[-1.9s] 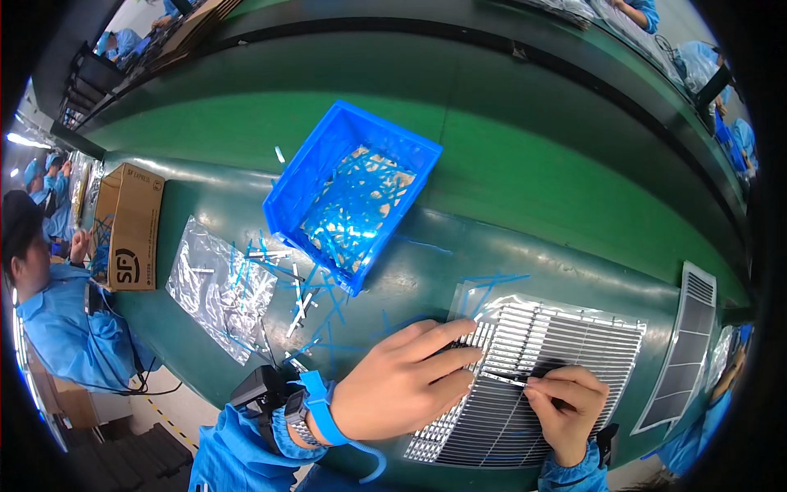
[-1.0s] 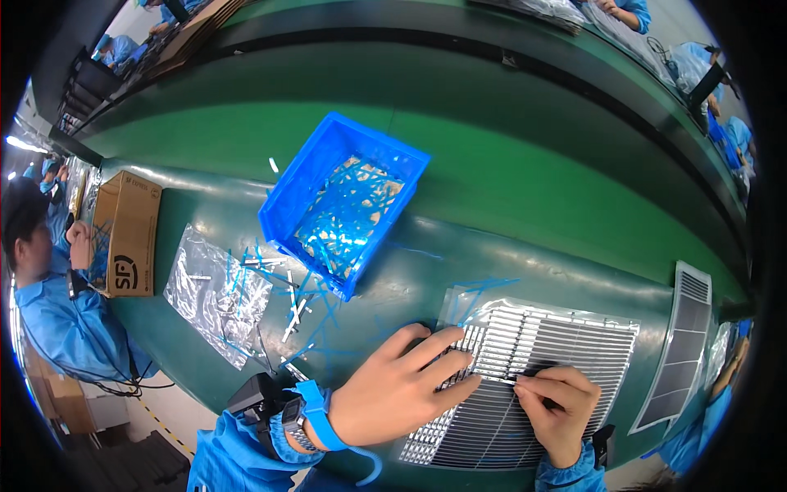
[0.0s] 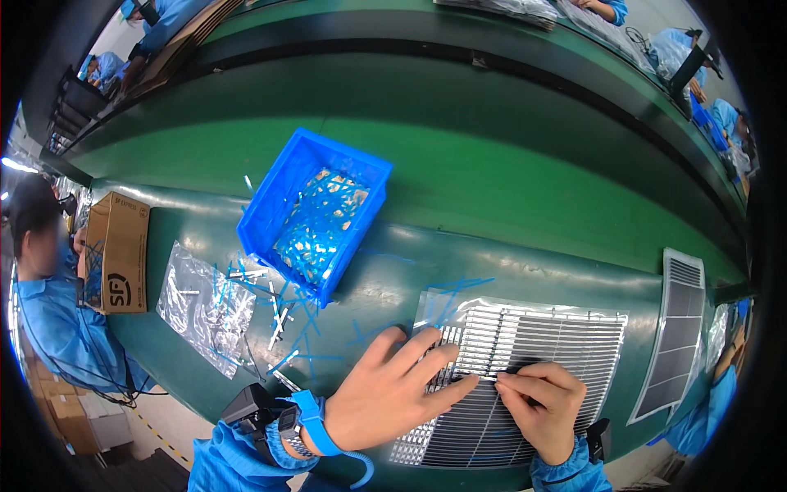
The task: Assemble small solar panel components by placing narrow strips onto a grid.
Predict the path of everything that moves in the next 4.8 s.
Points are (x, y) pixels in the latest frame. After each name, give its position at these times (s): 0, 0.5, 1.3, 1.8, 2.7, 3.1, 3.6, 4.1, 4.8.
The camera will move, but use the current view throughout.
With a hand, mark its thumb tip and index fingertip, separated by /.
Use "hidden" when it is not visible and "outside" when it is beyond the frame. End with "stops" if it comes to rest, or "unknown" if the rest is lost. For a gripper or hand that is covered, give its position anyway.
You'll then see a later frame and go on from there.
narrow silver strip: hidden hidden hidden hidden hidden (396, 374) (496, 375) (499, 390) (500, 389)
left hand: (437, 406)/(472, 381) (440, 410)/(480, 380) (438, 407)/(478, 379) (445, 396)/(474, 368) (278, 319)/(277, 319) (364, 391)/(362, 386) (469, 390)/(468, 380) (486, 396)/(485, 386) (487, 391)/(481, 384)
right hand: (501, 387)/(506, 377) (500, 389)/(506, 378) (506, 389)/(503, 378) (513, 384)/(510, 377) (505, 385)/(507, 373) (507, 404)/(512, 383) (508, 383)/(514, 378) (506, 387)/(511, 382) (509, 391)/(511, 384)

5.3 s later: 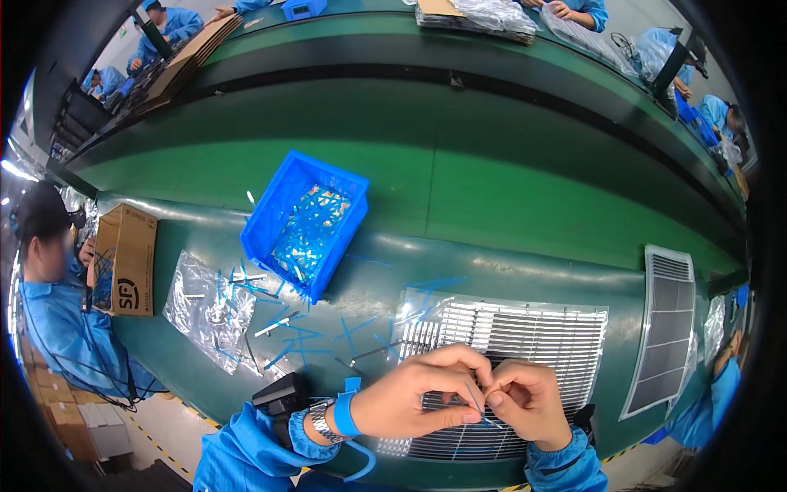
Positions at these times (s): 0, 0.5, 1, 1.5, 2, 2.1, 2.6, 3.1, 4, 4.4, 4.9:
narrow silver strip: (484, 397) (499, 391) (510, 366) (473, 373) (466, 393) (463, 393) (468, 378) (458, 379) (461, 382) stops
thin blue backing film: (487, 421) (475, 377) (524, 348) (496, 362) (479, 391) hidden hidden hidden hidden hidden hidden
left hand: (475, 419)/(479, 411) (470, 399)/(470, 397) (441, 372)/(446, 361) (300, 276)/(311, 228) (449, 379)/(484, 361) (435, 375)/(463, 360) (306, 281)/(332, 241) (416, 393)/(424, 377) stops
right hand: (484, 398)/(481, 394) (503, 390)/(514, 380) (530, 373)/(547, 368) (512, 377)/(521, 373) (491, 393)/(499, 389) (490, 394)/(499, 389) (499, 380)/(506, 374) (488, 385)/(495, 380) stops

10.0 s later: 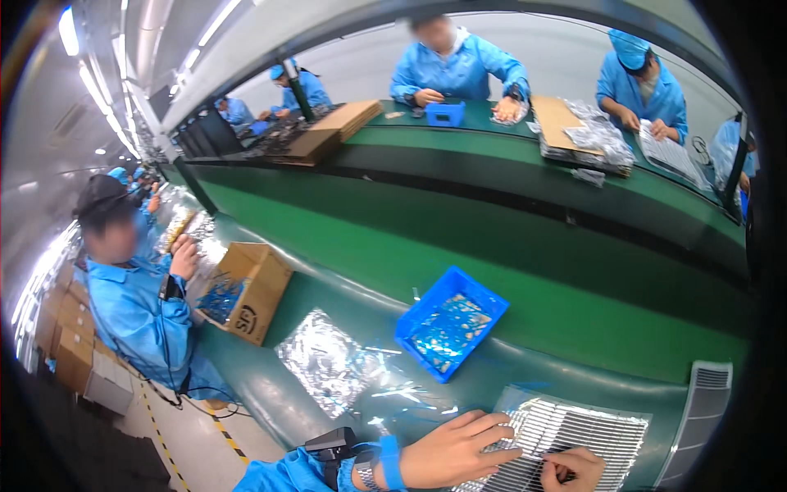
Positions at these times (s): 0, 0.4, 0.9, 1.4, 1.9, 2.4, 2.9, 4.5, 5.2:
narrow silver strip: hidden (401, 387) (377, 350) (528, 442) (531, 447) (530, 451) (523, 455) (514, 443) (508, 441)
left hand: (494, 468)/(518, 452) (391, 392)/(390, 386) (383, 379)/(382, 377) (526, 441)/(531, 436) (527, 449)/(531, 443) (528, 453)/(536, 440) (526, 461)/(525, 457) (522, 452)/(523, 449) (519, 446)/(519, 444)
right hand: (549, 464)/(551, 456) (550, 459)/(551, 449) (543, 463)/(548, 455) (538, 478)/(542, 457) (536, 458)/(538, 457) (541, 460)/(541, 463) (547, 479)/(560, 464) outside outside

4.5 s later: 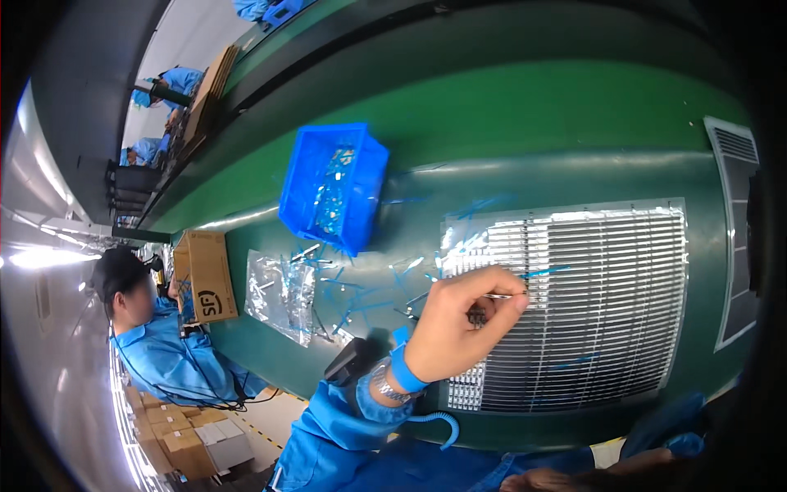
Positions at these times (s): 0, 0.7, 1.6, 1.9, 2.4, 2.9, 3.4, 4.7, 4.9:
narrow silver strip: (502, 296) (489, 298) (505, 303) (497, 295) (504, 314) (513, 315) (520, 306) (516, 299) (515, 298)
left hand: (519, 305)/(519, 300) (508, 300)/(508, 297) (517, 309)/(515, 306) (509, 309)/(506, 304) (518, 319)/(518, 314) (530, 319)/(525, 315) (534, 313)/(532, 307) (545, 294)/(543, 292) (532, 307)/(530, 302)
right hand: (535, 460)/(546, 397) (546, 441)/(565, 392) (618, 381)/(633, 349) (624, 378)/(637, 353) (611, 397)/(626, 376) (610, 400)/(626, 383) (611, 395)/(628, 385) unknown

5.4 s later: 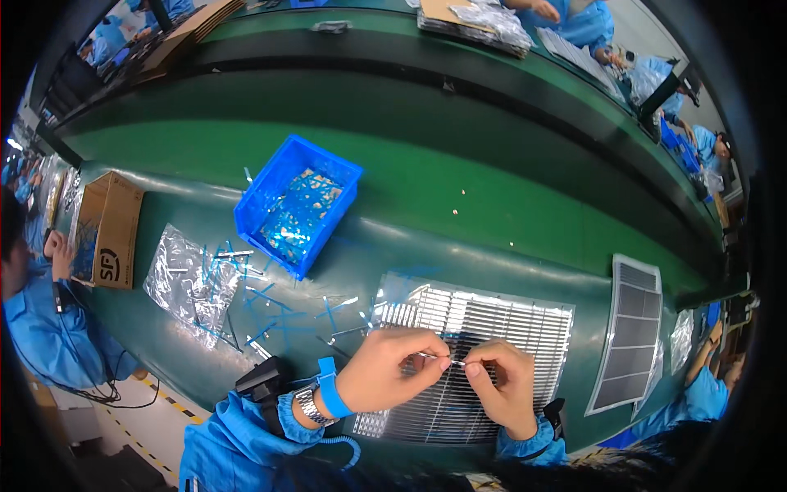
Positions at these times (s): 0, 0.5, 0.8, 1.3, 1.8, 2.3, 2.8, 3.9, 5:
narrow silver strip: (443, 359) (438, 368) (439, 367) (456, 385) (463, 381) (455, 369) (470, 348) (434, 373) (431, 372)
left hand: (446, 364)/(443, 359) (442, 375)/(442, 367) (444, 374)/(443, 367) (445, 388)/(450, 381) (443, 389)/(446, 386) (436, 375)/(437, 372) (281, 234)/(296, 210) (388, 364)/(393, 356) (384, 381)/(393, 367)
right hand: (464, 365)/(467, 360) (456, 373)/(456, 367) (456, 372)/(457, 367) (458, 380)/(457, 377) (465, 375)/(464, 367) (464, 372)/(472, 364) (498, 356)/(505, 353) (467, 379)/(472, 372) (454, 384)/(461, 378)

